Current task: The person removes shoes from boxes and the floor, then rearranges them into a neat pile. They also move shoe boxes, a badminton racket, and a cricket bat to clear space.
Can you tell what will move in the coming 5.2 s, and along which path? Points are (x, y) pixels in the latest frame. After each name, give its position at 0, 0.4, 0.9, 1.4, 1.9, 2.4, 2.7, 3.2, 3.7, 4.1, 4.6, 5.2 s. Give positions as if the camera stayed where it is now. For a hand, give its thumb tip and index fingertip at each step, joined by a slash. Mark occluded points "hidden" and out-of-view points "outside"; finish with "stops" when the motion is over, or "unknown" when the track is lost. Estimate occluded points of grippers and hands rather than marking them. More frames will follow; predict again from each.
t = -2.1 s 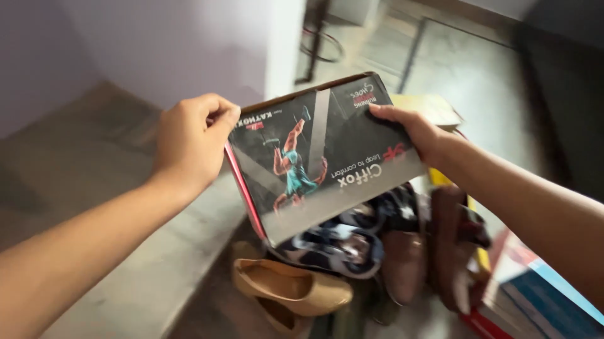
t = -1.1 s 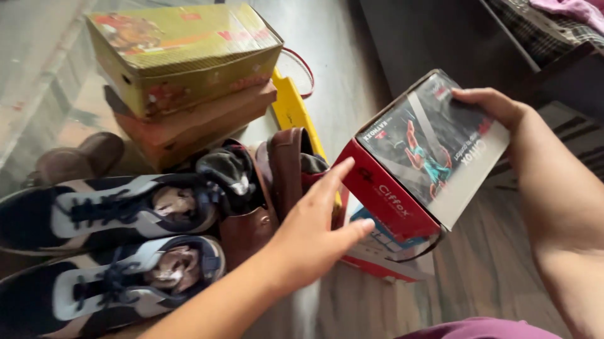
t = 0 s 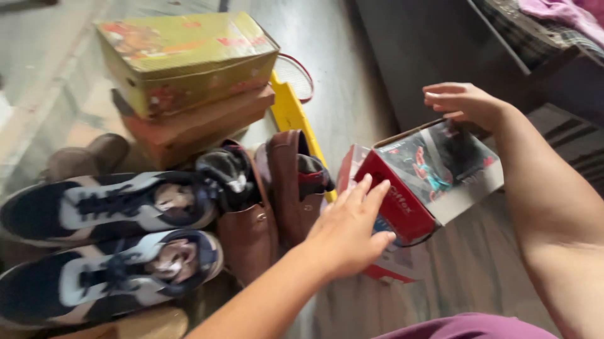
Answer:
pink Asian shoe box: hidden hidden hidden hidden hidden hidden hidden hidden outside outside outside (173, 102)
left hand: (391, 238)/(382, 182) (238, 238)/(249, 172) outside unknown
right hand: (431, 98)/(425, 91) (298, 108)/(293, 84) outside unknown

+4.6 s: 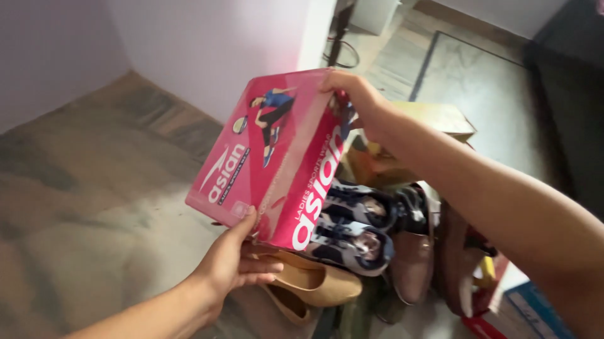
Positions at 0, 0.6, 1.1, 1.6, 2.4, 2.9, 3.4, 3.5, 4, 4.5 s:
pink Asian shoe box: (274, 158) (488, 149) outside outside outside stops
left hand: (251, 207)/(275, 237) (470, 221)/(441, 209) (553, 294)/(527, 250) (559, 294)/(551, 249) (491, 264)/(503, 222) (363, 233)/(377, 206) (180, 246)/(182, 227) (119, 241)/(127, 230) outside outside
right hand: (324, 85)/(321, 87) (592, 104)/(556, 97) outside outside outside (543, 141)/(540, 120) (265, 191)/(260, 163) (234, 208)/(223, 181) (197, 213)/(193, 195) (204, 200)/(198, 184)

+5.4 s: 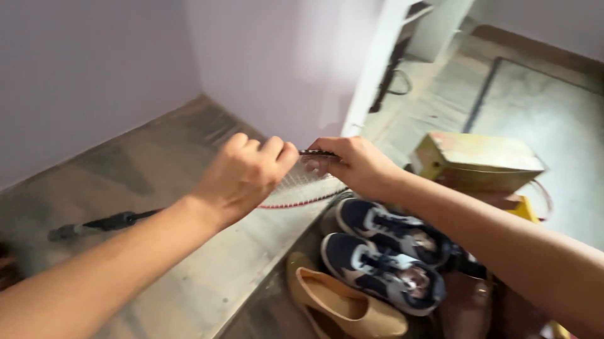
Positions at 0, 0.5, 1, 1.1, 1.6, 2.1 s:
red and black badminton racket: (241, 193) (468, 148) outside outside outside (569, 163)
left hand: (275, 160)/(281, 151) (310, 184)/(304, 163) (357, 221)/(355, 190) (364, 221)/(362, 193) (422, 202)/(430, 168) (423, 216)/(434, 183)
right hand: (312, 164)/(308, 156) outside/(590, 70) outside outside outside outside

